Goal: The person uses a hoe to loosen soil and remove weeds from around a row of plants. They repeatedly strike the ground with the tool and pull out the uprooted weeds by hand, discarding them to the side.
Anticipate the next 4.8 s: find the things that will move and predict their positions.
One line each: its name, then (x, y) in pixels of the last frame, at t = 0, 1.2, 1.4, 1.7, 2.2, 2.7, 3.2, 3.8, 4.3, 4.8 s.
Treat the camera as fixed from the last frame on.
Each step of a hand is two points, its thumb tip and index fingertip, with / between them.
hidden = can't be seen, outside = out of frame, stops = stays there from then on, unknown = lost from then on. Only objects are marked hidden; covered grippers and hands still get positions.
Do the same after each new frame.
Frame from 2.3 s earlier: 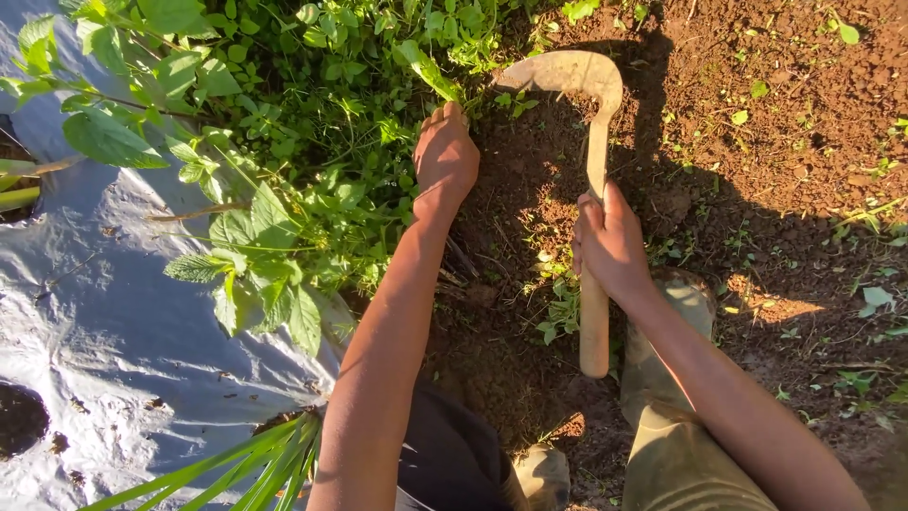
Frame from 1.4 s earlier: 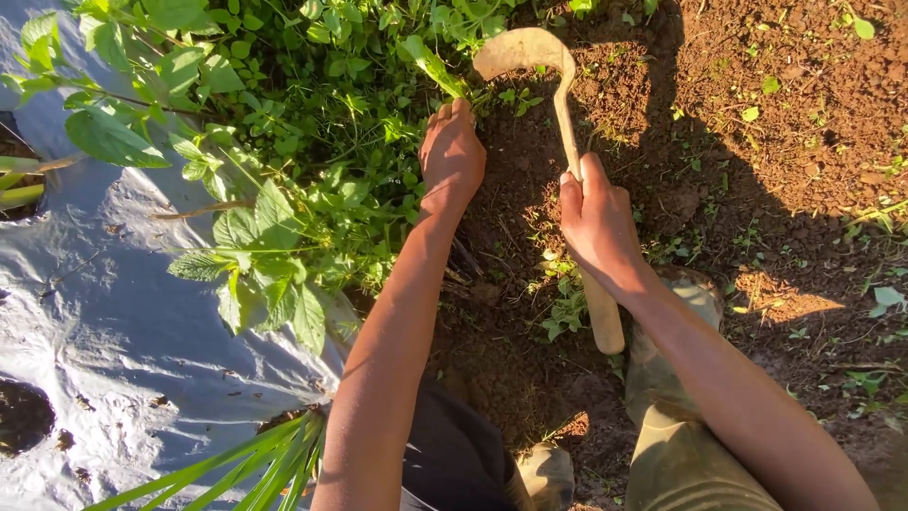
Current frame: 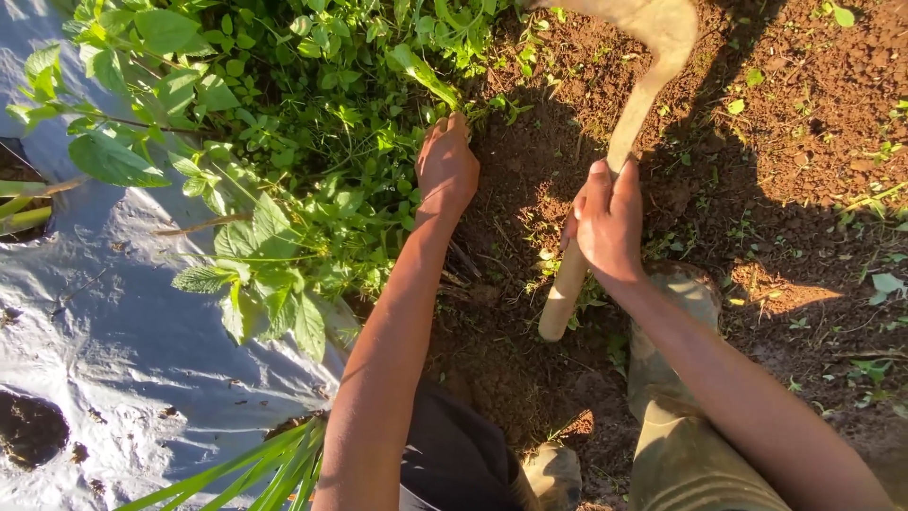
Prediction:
curved hand hoe with wooden handle: (627, 128) (629, 114) (612, 169) (659, 231) (616, 151) (653, 261) (706, 198) (694, 278) (779, 194) (785, 184)
bunch of uprooted green weeds: (585, 295) (585, 295) (585, 295) (571, 287) (570, 288) (570, 286) (575, 288) (559, 290) (549, 299) (549, 299)
left hand: (457, 145)/(463, 123) (546, 237)/(554, 238) (553, 216)/(561, 198) (581, 270)/(562, 209) (595, 285)/(562, 249) (567, 311)/(557, 248) (565, 335)/(554, 274) (602, 324)/(611, 258) (623, 299)/(627, 236) (653, 254)/(678, 247)
right hand: (596, 171)/(594, 155) (624, 152)/(622, 136) (626, 198)/(627, 180) (696, 278)/(678, 248) (621, 175)/(627, 172) (669, 294)/(672, 272) (728, 232)/(728, 226) (705, 307)/(707, 317) (788, 228)/(799, 238) (791, 201)/(790, 209)

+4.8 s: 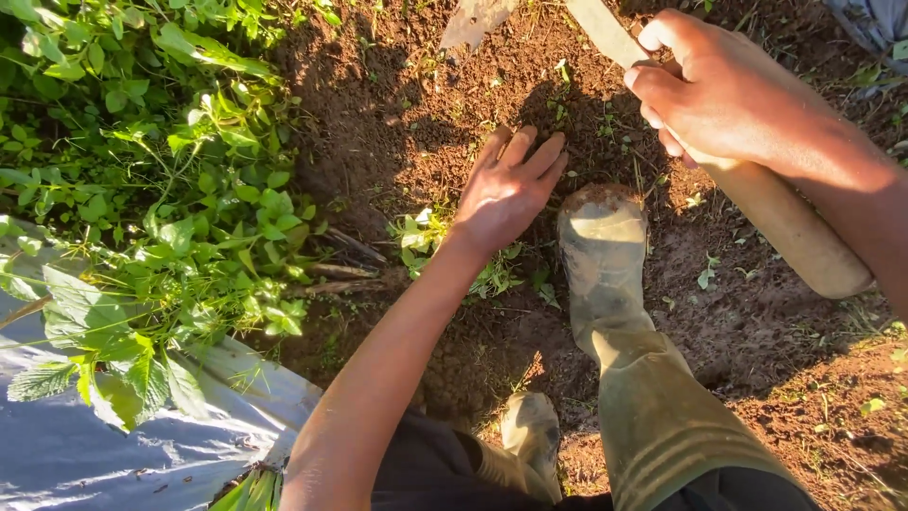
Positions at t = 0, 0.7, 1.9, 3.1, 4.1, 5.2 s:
curved hand hoe with wooden handle: (624, 50) (618, 52) (621, 59) outside outside outside
bunch of uprooted green weeds: (454, 255) (448, 265) (433, 284) (427, 272) stops
left hand: (542, 173)/(563, 156) (453, 265)/(467, 267) (438, 239)/(425, 222) (253, 416)/(219, 405) (274, 402)/(273, 391) outside/(210, 488)
right hand: (635, 67)/(640, 77) (628, 86)/(645, 100) (614, 109)/(638, 101) outside outside outside

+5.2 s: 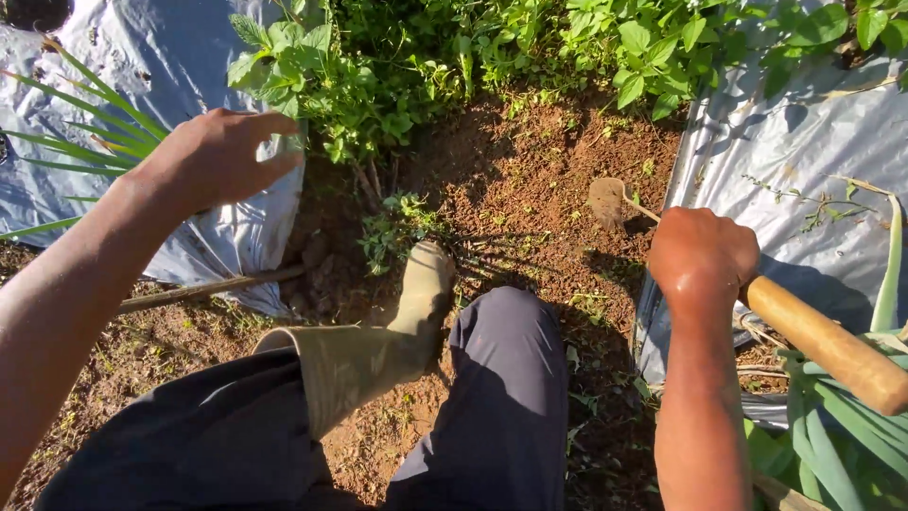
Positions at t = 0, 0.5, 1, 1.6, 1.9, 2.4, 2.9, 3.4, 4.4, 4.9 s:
curved hand hoe with wooden handle: (674, 227) (682, 239) (608, 174) (537, 112) (532, 114) (544, 94) (544, 102) (531, 133) stops
left hand: (297, 159)/(296, 132) (456, 142)/(455, 130) (472, 121)/(479, 110) (460, 103)/(454, 105) (451, 108)/(455, 110) (457, 120)/(456, 120) (462, 117)/(457, 122) (462, 118)/(458, 124) (435, 182)/(432, 184) (421, 198)/(422, 187)
right hand: (685, 248)/(673, 260) (695, 252)/(694, 257) unknown

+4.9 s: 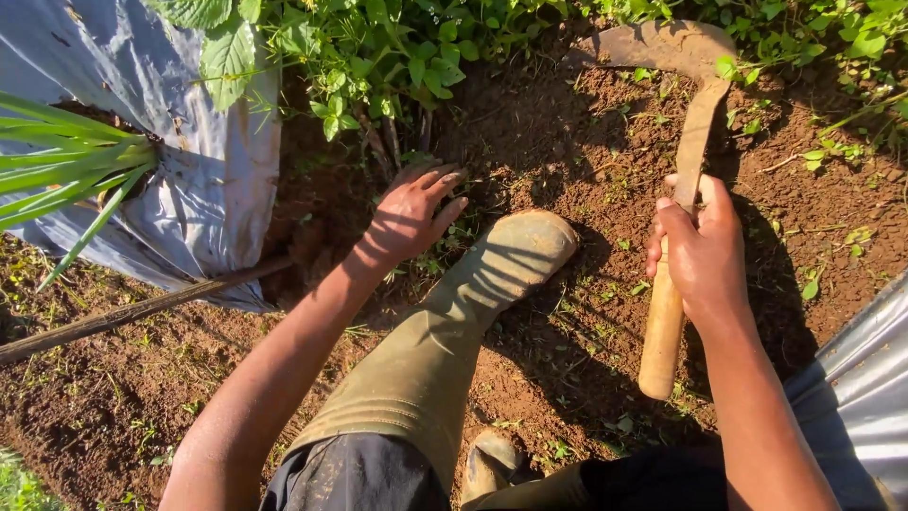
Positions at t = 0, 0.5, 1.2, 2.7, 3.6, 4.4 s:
curved hand hoe with wooden handle: (690, 159) (688, 163) (694, 154) (653, 106) (665, 122) (625, 100)
bunch of uprooted green weeds: (428, 248) (417, 255) (422, 212) stops
left hand: (463, 202)/(465, 177) (430, 249)/(428, 230) (442, 136)/(440, 98) (484, 48)/(494, 37) (542, 52)/(548, 11) (479, 10)/(498, 2)
right hand: (662, 204)/(663, 185) (662, 204)/(663, 184) (664, 201)/(661, 182) (620, 148)/(627, 146) (615, 173)/(628, 168) (593, 141)/(596, 128)

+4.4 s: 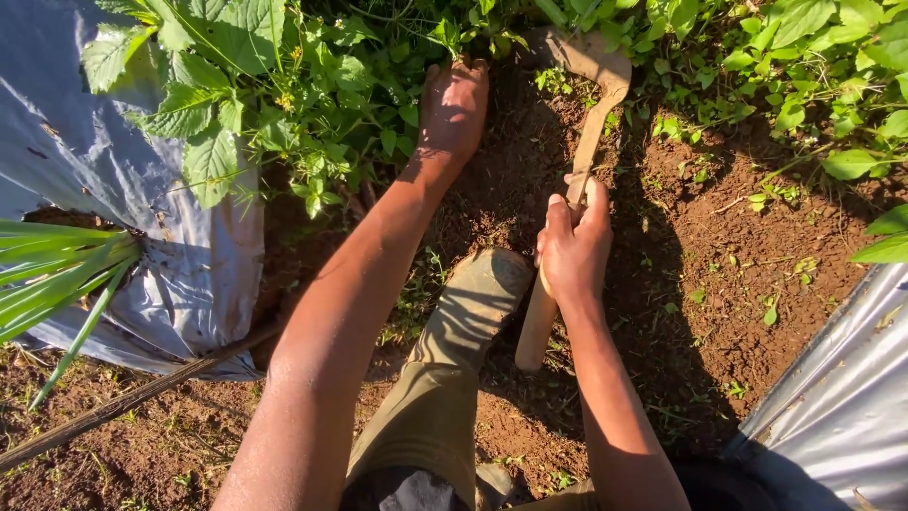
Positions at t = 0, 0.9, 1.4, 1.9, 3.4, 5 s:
curved hand hoe with wooden handle: (583, 159) (610, 179) (583, 186) (592, 181) (583, 135) (594, 164)
left hand: (440, 73)/(458, 65) (456, 109)/(483, 81) (439, 105)/(461, 89) (441, 121)/(462, 103) (450, 76)/(456, 95) (430, 106)/(429, 118)
right hand: (559, 197)/(560, 184) (570, 224)/(580, 217) (561, 226)/(567, 224) (564, 224)/(570, 225) (561, 168)/(578, 149) (567, 205)/(575, 200)

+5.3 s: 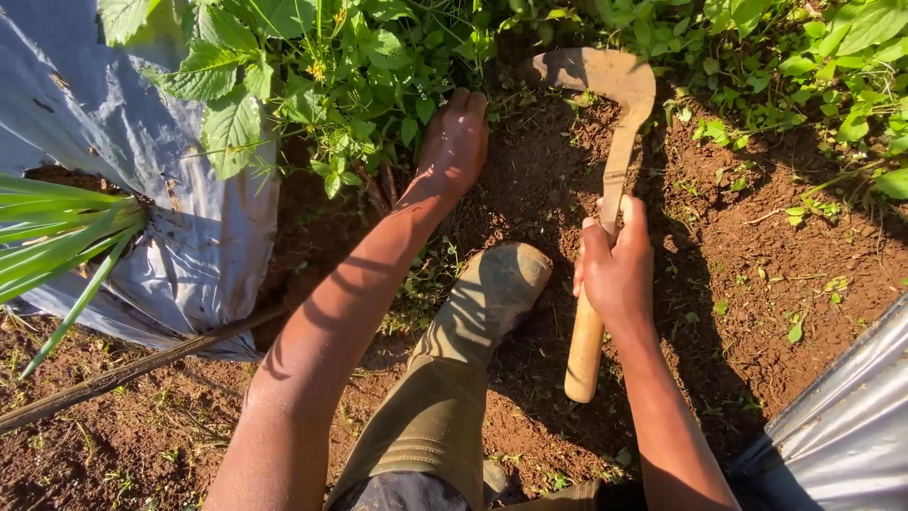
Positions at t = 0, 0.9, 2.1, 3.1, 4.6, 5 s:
curved hand hoe with wooden handle: (616, 173) (648, 187) (467, 281) (685, 278) (685, 278) (680, 271)
bunch of uprooted green weeds: (424, 287) (424, 287) (396, 296) stops
left hand: (446, 112)/(457, 88) (471, 140)/(468, 112) (390, 281)/(393, 245) (437, 261)/(424, 253) (466, 144)/(476, 142) (481, 166)/(484, 167)
right hand: (590, 219)/(596, 213) (614, 238)/(620, 217) (484, 336)/(486, 295) (655, 329)/(656, 293) (664, 325)/(679, 285) (663, 324)/(665, 284)

